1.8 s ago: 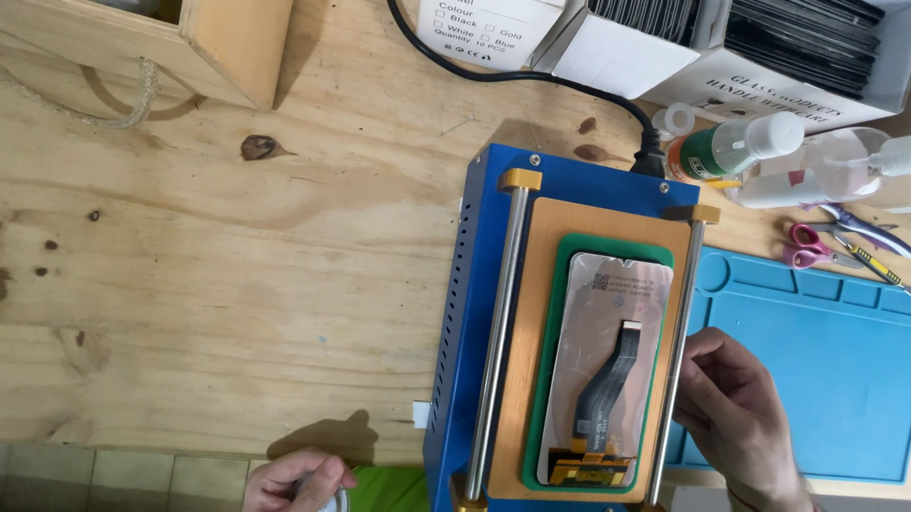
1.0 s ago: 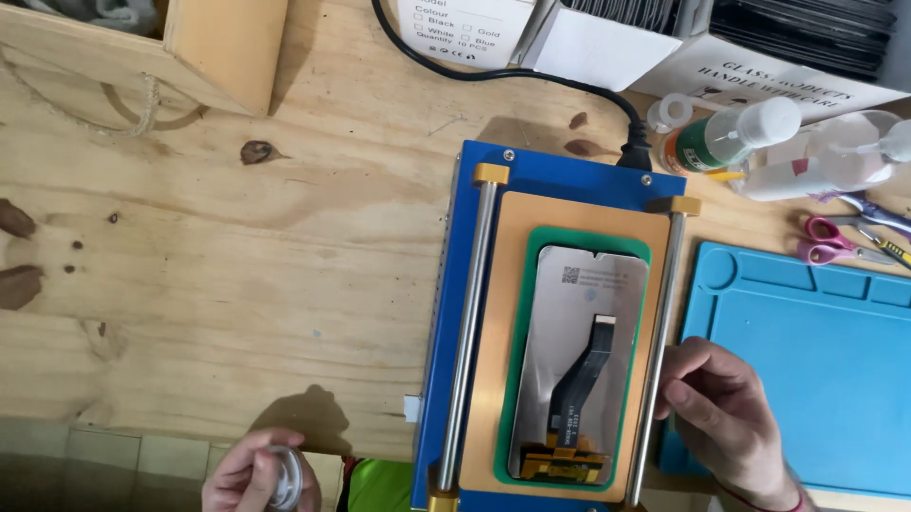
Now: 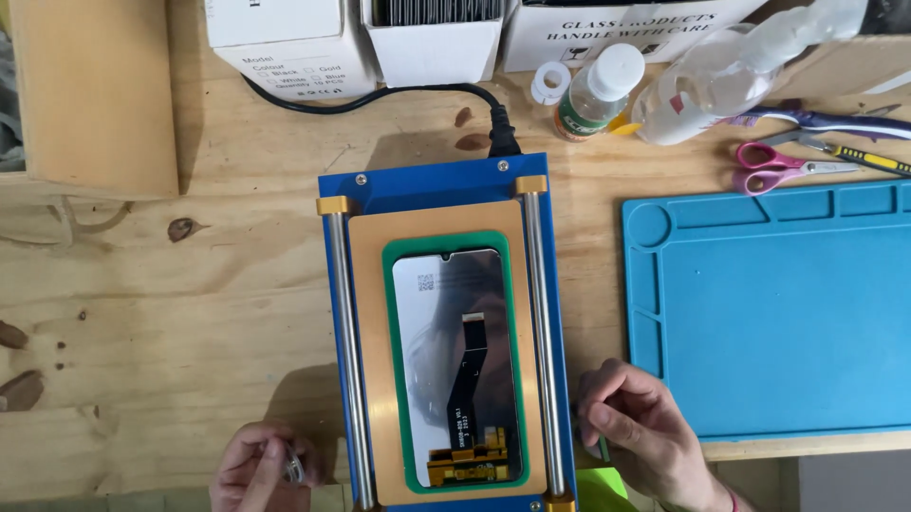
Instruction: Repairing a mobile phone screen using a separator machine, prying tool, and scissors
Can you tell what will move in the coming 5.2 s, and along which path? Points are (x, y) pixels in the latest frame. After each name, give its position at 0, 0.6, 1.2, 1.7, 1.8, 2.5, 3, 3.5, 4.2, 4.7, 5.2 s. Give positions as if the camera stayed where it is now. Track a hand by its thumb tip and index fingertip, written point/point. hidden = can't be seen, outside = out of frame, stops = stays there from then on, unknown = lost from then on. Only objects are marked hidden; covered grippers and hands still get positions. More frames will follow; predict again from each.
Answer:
small white wire spool: (292, 462) (307, 444) (312, 414) (309, 432) (311, 434) (318, 463) (311, 488) (309, 505) outside (257, 509) (249, 491)
short metal rod: (602, 445) (606, 479) (608, 493) (646, 507) (662, 497) (705, 409) (670, 386) (625, 373) (598, 383) (593, 397) (599, 415)
left hand: (279, 447)/(290, 439) (290, 425)/(306, 405) (334, 417)/(331, 392) (313, 400)/(330, 407) (319, 404)/(335, 412) (326, 428)/(350, 438) (319, 454)/(345, 465) (315, 477)/(337, 478) (303, 479)/(325, 486) (244, 474)/(264, 476) (239, 455)/(255, 460)
right hand: (594, 407)/(594, 415) (600, 437)/(597, 448) (611, 460)/(606, 463) (640, 463)/(637, 475) (660, 459)/(646, 452) (714, 378)/(700, 383) (675, 352)/(667, 354) (627, 347)/(623, 345) (589, 357)/(589, 359) (577, 356)/(580, 366) (586, 371)/(589, 388)

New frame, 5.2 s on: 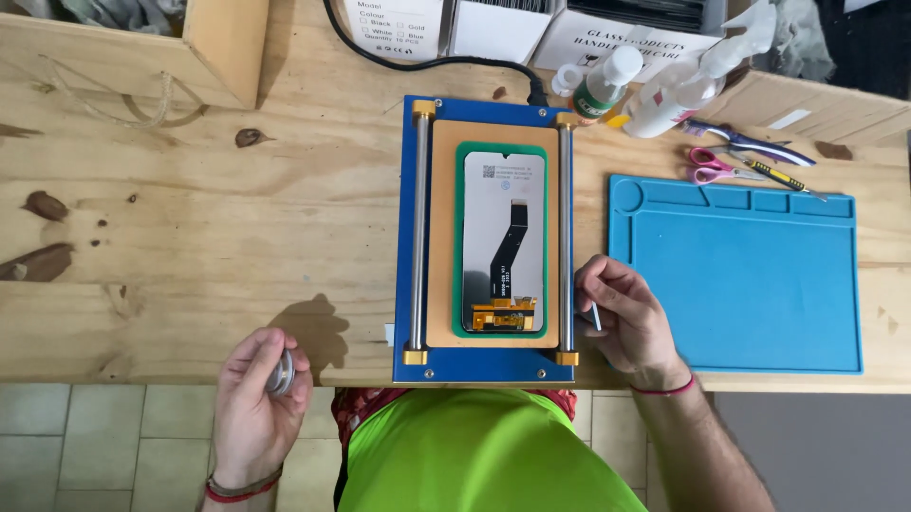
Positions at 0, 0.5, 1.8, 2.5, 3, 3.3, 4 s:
small white wire spool: (279, 371) (300, 354) (346, 319) (344, 317) (335, 317) (337, 312) (304, 289)
short metal rod: (595, 314) (595, 335) (617, 362) (630, 310) (639, 276) (640, 263) (629, 259)
left hand: (275, 338)/(288, 346) (300, 320)/(309, 324) (343, 296)/(350, 298) (340, 291)/(347, 297) (326, 292)/(333, 296) (327, 288)/(341, 304) (303, 268)/(314, 294)
right hand: (588, 279)/(589, 294) (593, 300)/(590, 313) (633, 332)/(629, 342) (628, 279)/(628, 273) (629, 280)/(631, 267) (625, 263)/(627, 251) (614, 256)/(617, 248)

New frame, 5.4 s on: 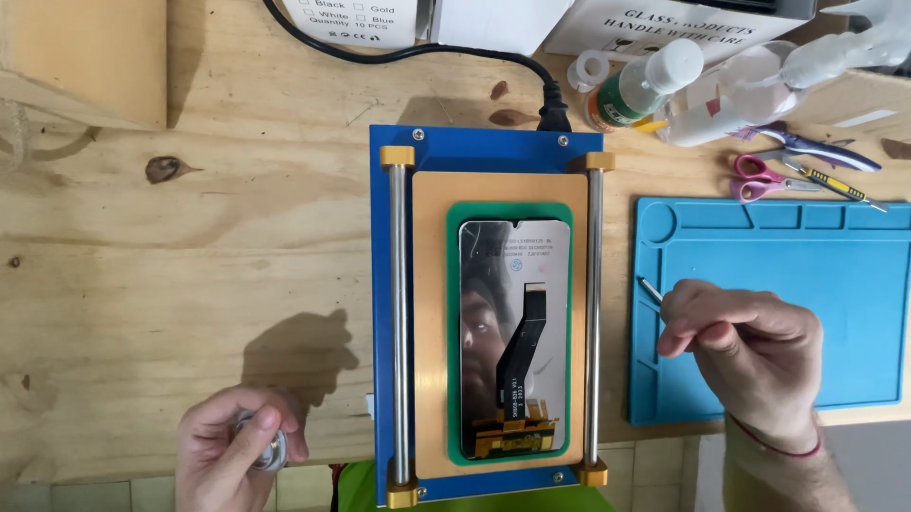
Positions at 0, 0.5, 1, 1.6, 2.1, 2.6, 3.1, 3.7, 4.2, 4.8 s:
small white wire spool: (263, 442) (268, 438) (308, 414) (335, 378) (344, 376) (344, 376) (344, 376) (344, 376) (344, 376) hidden
short metal rod: (651, 290) (651, 290) (651, 290) (659, 290) hidden hidden hidden outside hidden hidden
left hand: (270, 412)/(291, 427) (274, 406)/(290, 421) (314, 400)/(327, 398) (344, 371)/(335, 342) unknown
right hand: (708, 338)/(675, 333) (721, 327)/(692, 328) (732, 323)/(706, 326) (670, 297)/(685, 285) (697, 372)/(677, 372) outside outside outside (753, 482)/(731, 471) (764, 339)/(771, 354)

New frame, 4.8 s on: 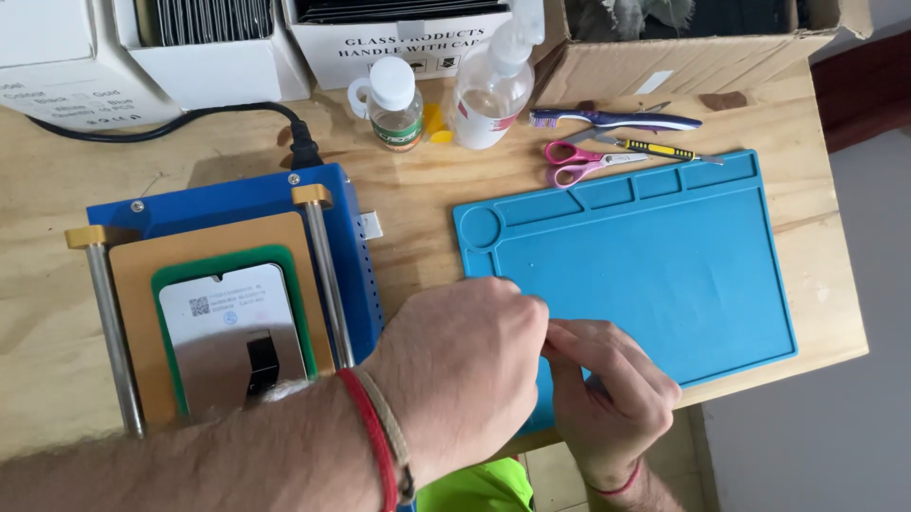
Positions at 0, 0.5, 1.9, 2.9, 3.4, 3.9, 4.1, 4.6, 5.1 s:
left hand: (505, 349)/(505, 367) (499, 300)/(494, 334) (528, 304)/(492, 321) (484, 313)/(487, 348) (479, 260)/(447, 298) (483, 313)/(482, 343) (485, 322)/(486, 346) (488, 309)/(488, 337) (510, 324)/(499, 358)
right hand: (557, 323)/(551, 338) (532, 325)/(549, 320) (521, 325)/(552, 322) (524, 322)/(556, 325) (529, 307)/(544, 311) (529, 308)/(550, 314) (538, 303)/(550, 315) (542, 309)/(561, 315) (548, 308)/(557, 324)

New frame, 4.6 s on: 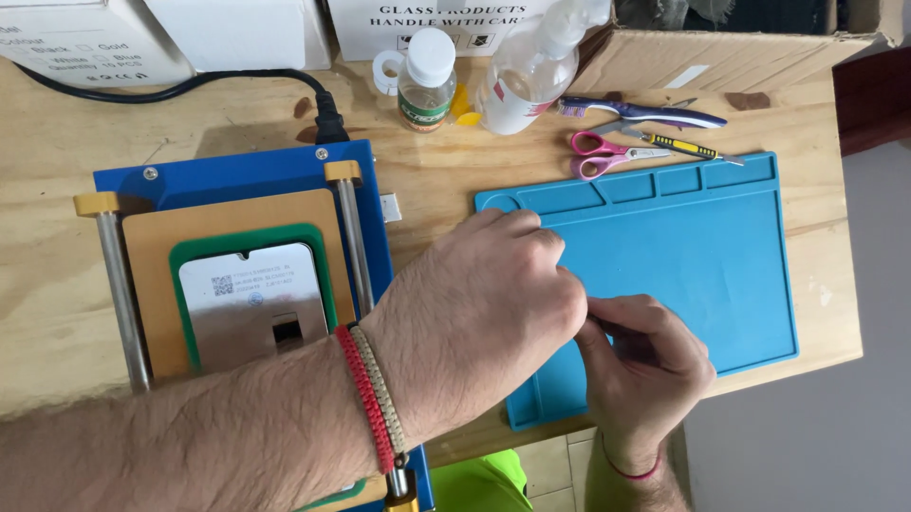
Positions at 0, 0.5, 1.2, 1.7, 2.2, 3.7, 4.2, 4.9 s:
short metal rod: hidden hidden (595, 326) (571, 303) (530, 297) (520, 300) stops
left hand: (519, 305)/(520, 334) (543, 321)/(530, 356) (483, 263)/(496, 296) (488, 324)/(468, 379) outside (310, 466)/(374, 447) (442, 369)/(487, 357) (462, 382)/(466, 410)
right hand: (570, 307)/(590, 313) (576, 306)/(586, 322) (590, 333)/(593, 321) (572, 303)/(558, 297) (522, 296)/(527, 294) (501, 400)/(500, 393) (547, 352)/(546, 353) (538, 342)/(537, 349)

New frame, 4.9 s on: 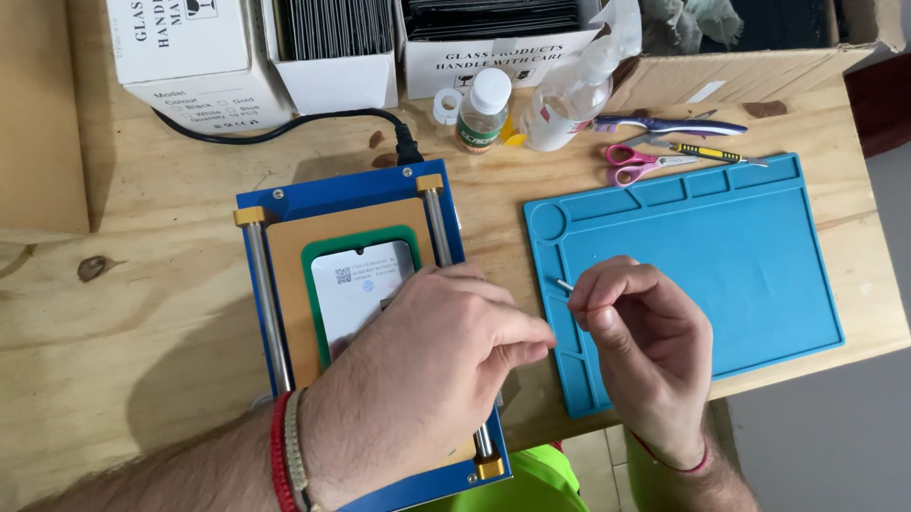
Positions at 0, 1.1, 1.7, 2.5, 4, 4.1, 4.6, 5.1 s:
pink-handled scissors: (639, 164) (618, 166) (723, 256) (658, 268) (600, 266) (621, 257) (605, 251) (610, 260)
left hand: (538, 340)/(541, 365) (470, 324)/(439, 379) (476, 331)/(454, 378) (450, 355)/(452, 381) (450, 356)/(450, 386) (449, 353)/(447, 388) (439, 355)/(444, 387) (439, 357)/(444, 379)
right hand: (598, 306)/(596, 315) (618, 166)/(616, 163) (765, 260)/(743, 215) (701, 292)/(621, 199) (597, 285)/(571, 213) (631, 282)/(601, 200) (618, 271)/(611, 270) (629, 289)/(634, 276)

